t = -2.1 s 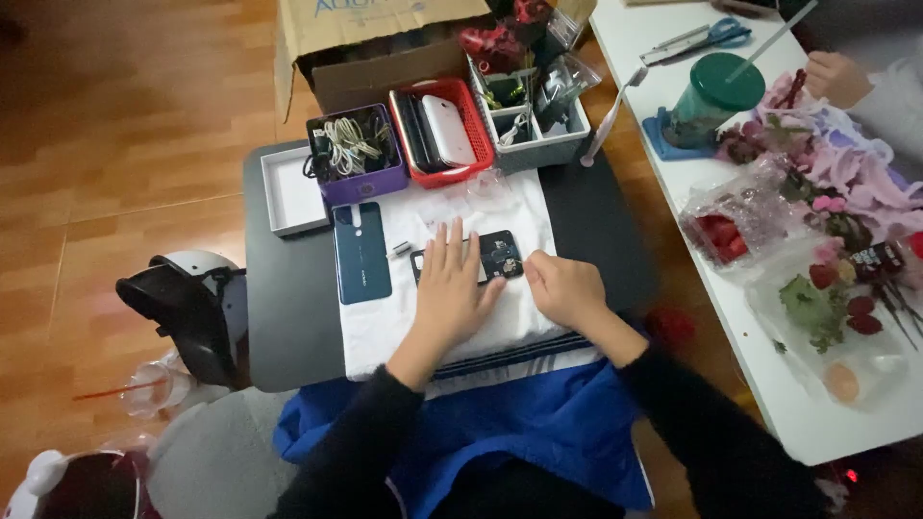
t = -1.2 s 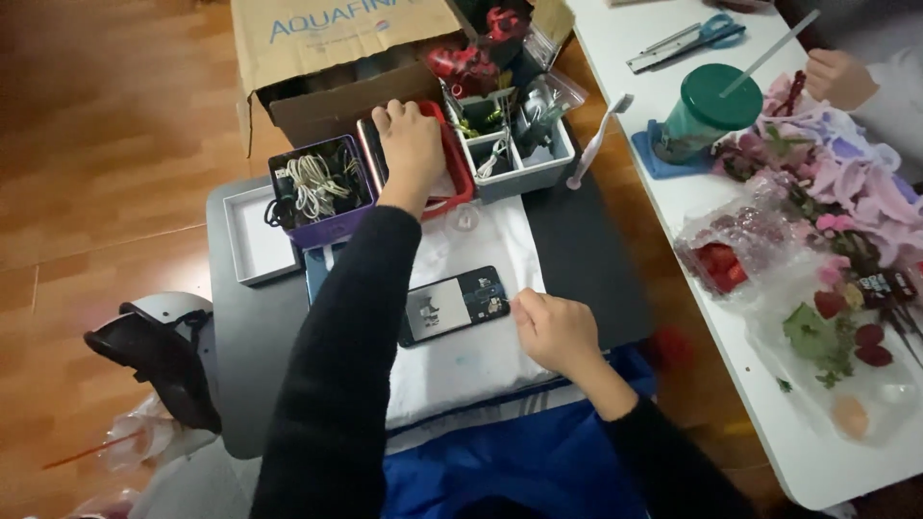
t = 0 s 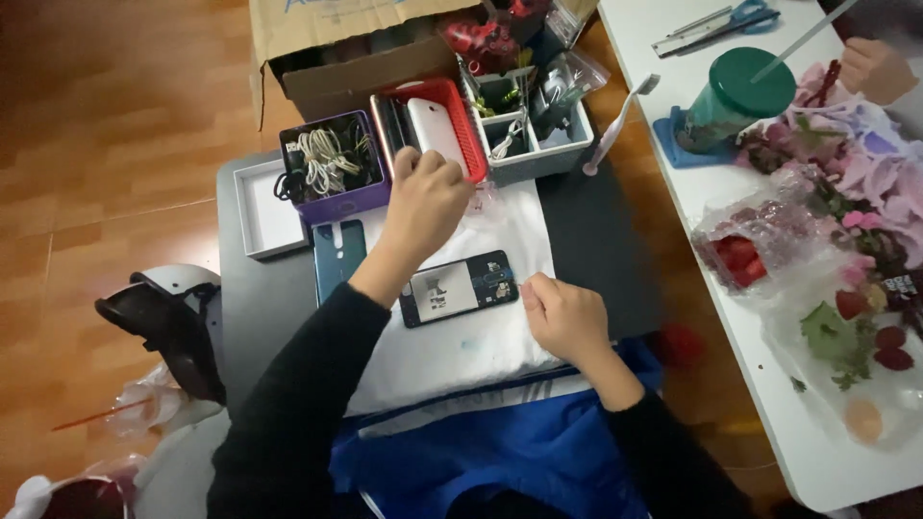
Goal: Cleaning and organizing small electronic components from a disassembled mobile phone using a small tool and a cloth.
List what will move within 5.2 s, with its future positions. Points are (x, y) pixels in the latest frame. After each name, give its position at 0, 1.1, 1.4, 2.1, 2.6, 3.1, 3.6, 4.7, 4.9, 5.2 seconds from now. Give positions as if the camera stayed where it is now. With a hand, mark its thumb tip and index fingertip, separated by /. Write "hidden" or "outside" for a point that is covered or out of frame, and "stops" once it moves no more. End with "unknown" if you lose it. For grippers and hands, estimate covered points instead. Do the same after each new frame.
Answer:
small red screwdriver: hidden (578, 296) (545, 285) (535, 254) stops
left hand: (466, 189)/(457, 197) (462, 318)/(456, 285) stops
right hand: (523, 288)/(538, 307) (589, 286)/(565, 270) (524, 278)/(532, 255) (507, 257)/(501, 276) (502, 261)/(500, 291) (500, 262)/(497, 281) stops

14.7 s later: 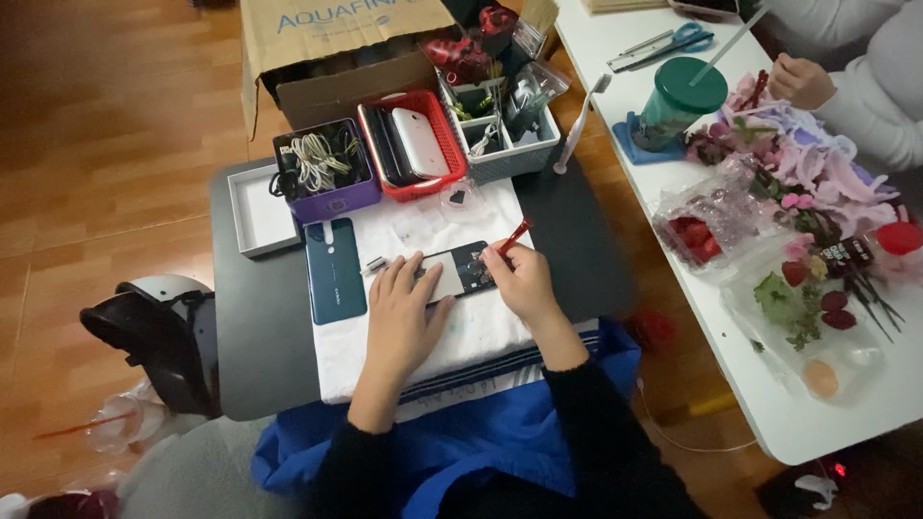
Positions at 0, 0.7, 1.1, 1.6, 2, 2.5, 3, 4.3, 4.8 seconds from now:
right hand: (483, 250)/(480, 259) (482, 249)/(480, 260) (502, 243)/(487, 258) (496, 244)/(504, 225) (501, 246)/(557, 202) (508, 242)/(553, 204) (515, 238)/(544, 209) (510, 240)/(537, 208) (508, 242)/(534, 208)

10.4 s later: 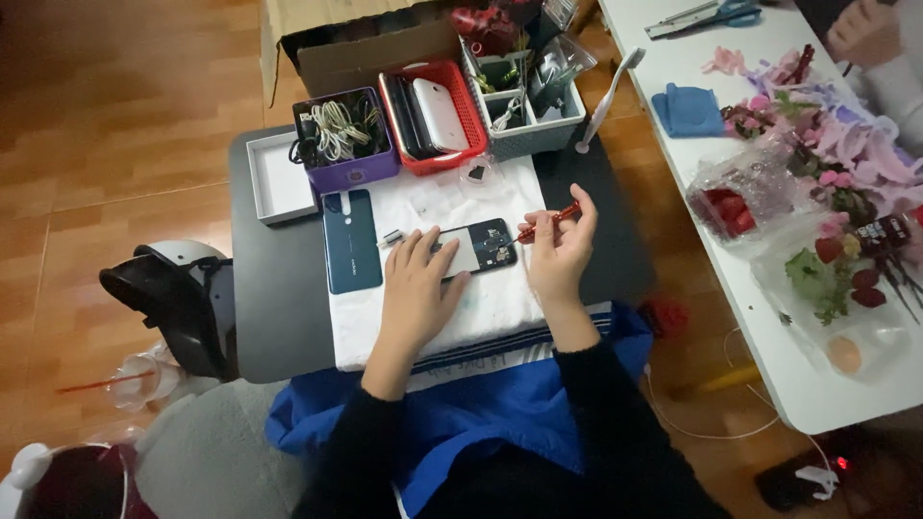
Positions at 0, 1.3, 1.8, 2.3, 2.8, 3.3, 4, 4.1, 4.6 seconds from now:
small red screwdriver: (549, 223) hidden (500, 244) (501, 240) (508, 237) (505, 240) (509, 238) (515, 234) (520, 230)
right hand: (548, 215)/(576, 188) (481, 246)/(476, 230) (487, 237)/(489, 221) (489, 239)/(497, 212) (494, 240)/(505, 210) (488, 243)/(500, 215) (502, 242)/(512, 212) (509, 240)/(518, 209) (515, 239)/(524, 206)

